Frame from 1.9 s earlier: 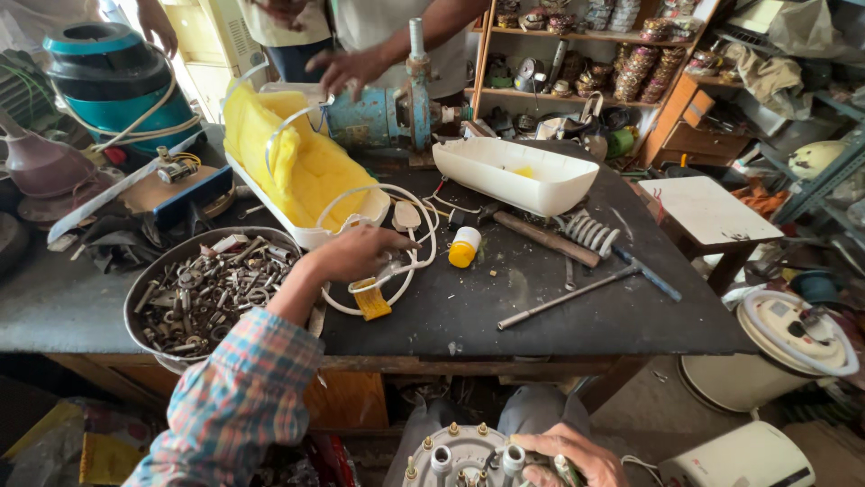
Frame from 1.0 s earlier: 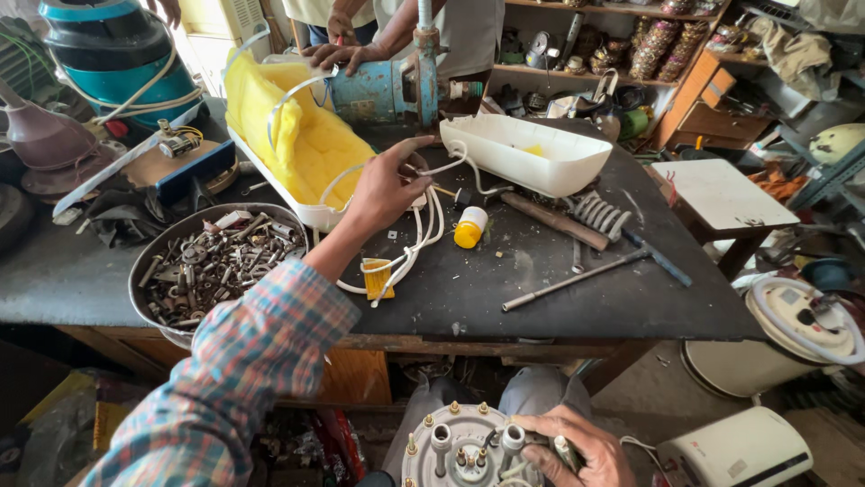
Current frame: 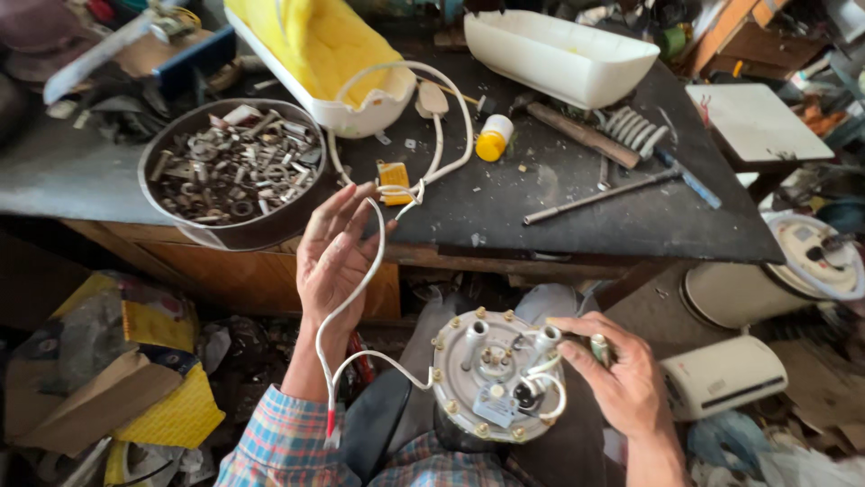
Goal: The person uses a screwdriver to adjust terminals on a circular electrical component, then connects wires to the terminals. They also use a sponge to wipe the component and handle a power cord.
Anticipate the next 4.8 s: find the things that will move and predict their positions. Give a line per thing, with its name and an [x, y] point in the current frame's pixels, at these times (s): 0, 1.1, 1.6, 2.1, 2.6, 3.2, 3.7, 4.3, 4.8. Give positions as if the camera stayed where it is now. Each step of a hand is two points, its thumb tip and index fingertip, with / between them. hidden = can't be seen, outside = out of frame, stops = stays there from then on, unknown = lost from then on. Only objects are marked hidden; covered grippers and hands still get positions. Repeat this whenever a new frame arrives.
steel water heater tank with round terminal flange: [497, 379] [521, 384] [527, 385] [544, 403] [558, 414] [550, 432] stops
green-handled screwdriver: [599, 350] [643, 343] [667, 357] [676, 364] [704, 400] outside outside [670, 460] [666, 450]
white power cord with plug and yellow tag: [422, 187] [443, 211] [448, 246] [450, 262] [456, 270] [461, 276] stops
left hand: [348, 236]/[352, 189] [439, 280]/[444, 229] [483, 353]/[487, 306] [503, 396]/[498, 335] [521, 408]/[511, 346] [525, 421]/[523, 363] [528, 437]/[532, 387] [527, 436]/[531, 388] [530, 442]/[539, 400]
right hand: [560, 349]/[556, 325] [587, 335]/[598, 310] [621, 346]/[629, 325] [636, 357]/[642, 333] [660, 377]/[665, 353] outside/[760, 482] outside/[790, 472] [648, 458]/[726, 436] [643, 446]/[714, 412]

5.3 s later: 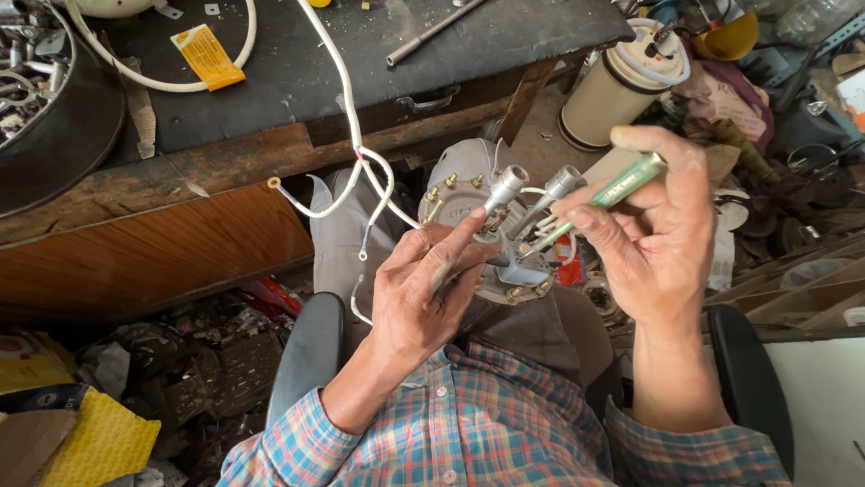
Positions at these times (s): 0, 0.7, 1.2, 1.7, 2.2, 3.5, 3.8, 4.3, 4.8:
steel water heater tank with round terminal flange: [495, 243] [503, 247] [505, 243] [509, 244] [513, 247] [522, 249] [519, 250] [513, 248] [503, 248]
green-handled screwdriver: [597, 202] [602, 201] [600, 207] [598, 209] [599, 215] [601, 210] [626, 234] [587, 293] [592, 296]
white power cord with plug and yellow tag: [351, 115] [358, 118] [363, 118] [369, 116] [374, 118] [378, 119] [376, 121] [372, 121] [380, 119]
left hand: [479, 262]/[482, 208] [486, 265]/[484, 208] [488, 264]/[488, 206] [495, 264]/[491, 207] [500, 268]/[493, 202] [501, 267]/[495, 200] [495, 266]/[489, 198] [489, 265]/[464, 183] [453, 270]/[469, 212]
right hand: [578, 205]/[627, 138] [578, 202]/[625, 127] [591, 211]/[629, 134] [598, 220]/[630, 134] [594, 226]/[628, 152] [590, 229]/[648, 153] [608, 252]/[606, 232] [543, 290]/[543, 255] [551, 288]/[555, 256]

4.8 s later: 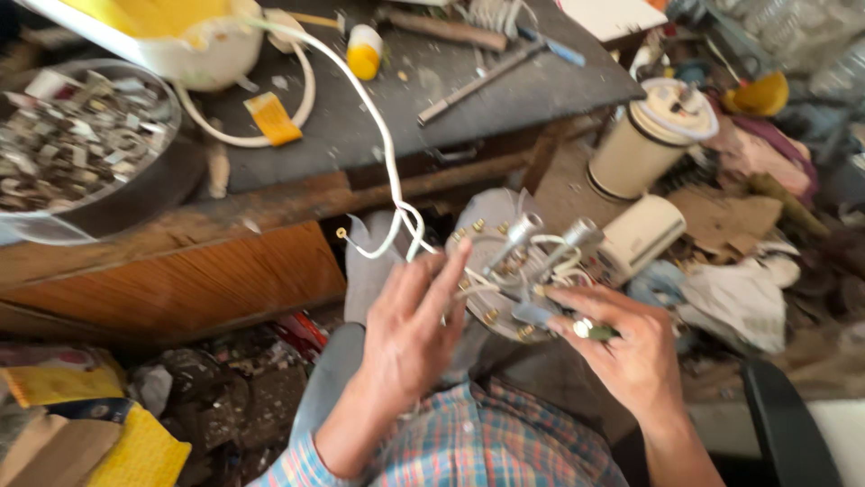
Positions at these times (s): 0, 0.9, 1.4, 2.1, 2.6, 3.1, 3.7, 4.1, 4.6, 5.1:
steel water heater tank with round terminal flange: [507, 281] [487, 241] [457, 320] [440, 322] [451, 315] [452, 319] [472, 318] [491, 301] [474, 315] [481, 315]
green-handled screwdriver: [595, 330] [556, 306] [534, 293] [480, 285] [450, 278] [470, 300] [465, 361] [465, 364] [474, 373] [608, 234]
white power cord with plug and yellow tag: [391, 162] [394, 166] [376, 172] [363, 184] [368, 176] [380, 168] [385, 177] [386, 179] [388, 175] [391, 169]
left hand: [456, 298]/[466, 242] [358, 316]/[370, 289] [338, 371]/[352, 341] [344, 374]/[347, 336] [359, 375]/[369, 333] [372, 365]/[379, 334] [400, 328]/[408, 287] [432, 370]/[444, 333] [476, 304]/[470, 283] [459, 313]/[476, 297]
right hand: [555, 322]/[557, 290] [533, 265]/[523, 241] [519, 289]/[501, 249] [445, 275]/[435, 244] [457, 281]/[434, 248] [492, 296]/[467, 244] [484, 344]/[457, 290] [495, 346]/[459, 297] [494, 348]/[471, 316] [565, 243]/[561, 231]

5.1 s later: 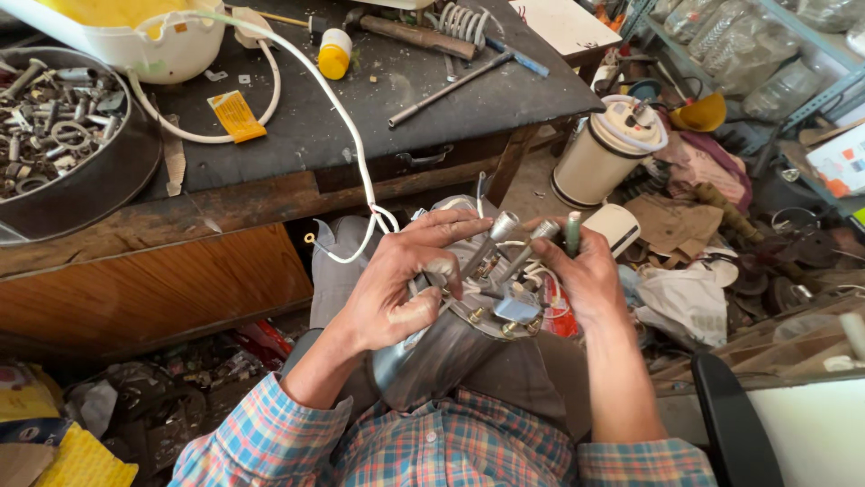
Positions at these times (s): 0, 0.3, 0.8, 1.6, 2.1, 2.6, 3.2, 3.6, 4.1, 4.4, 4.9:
steel water heater tank with round terminal flange: [453, 314] [461, 281] [443, 277] [459, 295] [457, 290] [447, 284] [443, 281] [443, 282] [449, 282] [454, 263] [453, 251]
green-handled screwdriver: [573, 234] [559, 208] [525, 226] [481, 219] [459, 214] [434, 209] [419, 224] [414, 230] [440, 231] [432, 227] [430, 224]
white power cord with plug and yellow tag: [362, 165] [357, 168] [349, 169] [345, 161] [343, 175] [341, 166] [341, 156] [337, 140] [336, 144] [344, 154] [348, 165]
left hand: [431, 310]/[448, 294] [405, 291]/[420, 285] [301, 229]/[318, 206] [367, 206]/[355, 157] [331, 220]/[354, 163] [336, 196]/[346, 141] [334, 190]/[352, 145] [350, 200]/[370, 156] [357, 229]/[381, 178] [386, 262]/[411, 221] [403, 255]/[412, 210]
right hand: [534, 243]/[530, 231] [516, 221]/[515, 204] [480, 251]/[477, 222] [465, 244]/[461, 213] [445, 245]/[461, 238] [442, 241]/[427, 226] [440, 262]/[416, 243] [438, 262]/[408, 243] [447, 270]/[417, 252] [441, 264]/[417, 246] [442, 261]/[414, 243]

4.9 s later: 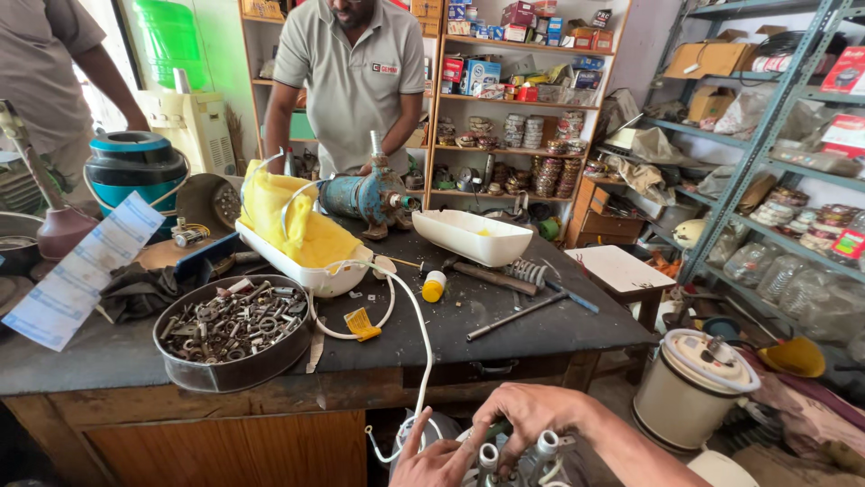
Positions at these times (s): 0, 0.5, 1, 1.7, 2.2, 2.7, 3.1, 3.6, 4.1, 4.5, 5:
steel water heater tank with round terminal flange: [516, 467] [516, 461] [516, 455] [507, 460] outside outside outside stops
green-handled screwdriver: [495, 432] [491, 391] [405, 119] [427, 146] [554, 384] [622, 478] outside outside outside outside outside
white power cord with plug and yellow tag: [428, 368] [428, 374] [426, 370] [424, 374] [421, 378] [428, 388] stops
left hand: [467, 465]/[479, 416] [479, 465]/[488, 413] [459, 451]/[487, 421] [454, 462]/[477, 430] outside/[487, 430] outside/[508, 433] outside/[514, 434] outside/[507, 434] outside/[505, 437] outside/[506, 437] outside/[514, 444]
right hand: [505, 474]/[478, 450] [493, 427]/[479, 410] [402, 114]/[396, 105] [402, 151]/[389, 142] [528, 397]/[510, 380] [579, 471]/[567, 448] [589, 482]/[576, 462] outside outside/[594, 466] outside/[578, 460] outside/[585, 467]

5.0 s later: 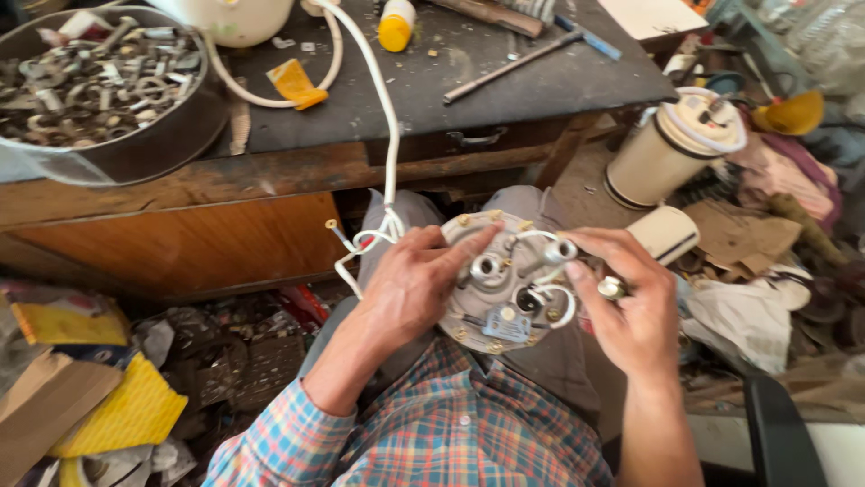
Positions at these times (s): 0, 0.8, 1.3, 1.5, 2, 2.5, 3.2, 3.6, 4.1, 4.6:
steel water heater tank with round terminal flange: [497, 281] [508, 305] [515, 304] [517, 304] [519, 307] [520, 328] [512, 309] [504, 279] [494, 271] [473, 284]
green-handled screwdriver: [612, 288] [668, 280] [409, 214] [405, 237] [413, 226] [491, 282] [616, 191] [541, 90] [450, 47] [463, 56]
white power cord with plug and yellow tag: [393, 156] [390, 171] [390, 159] [390, 160] [380, 164] [388, 176] [390, 173] [387, 170] [385, 177] [370, 171]
left hand: [454, 271]/[494, 217] [476, 310]/[497, 288] [494, 305]/[515, 283] [498, 307]/[517, 285] [497, 307]/[510, 283] [506, 311]/[512, 287] [478, 323]/[489, 305] [482, 306]/[478, 296] [467, 301]/[471, 290] [441, 305]/[449, 284]
right hand: [569, 263]/[569, 236] [621, 262]/[592, 269] [396, 245]/[381, 224] [398, 266]/[394, 251] [413, 261]/[388, 241] [500, 279]/[445, 280] [588, 206]/[578, 172] [552, 105]/[543, 78] [449, 55]/[442, 44] [444, 65]/[440, 54]

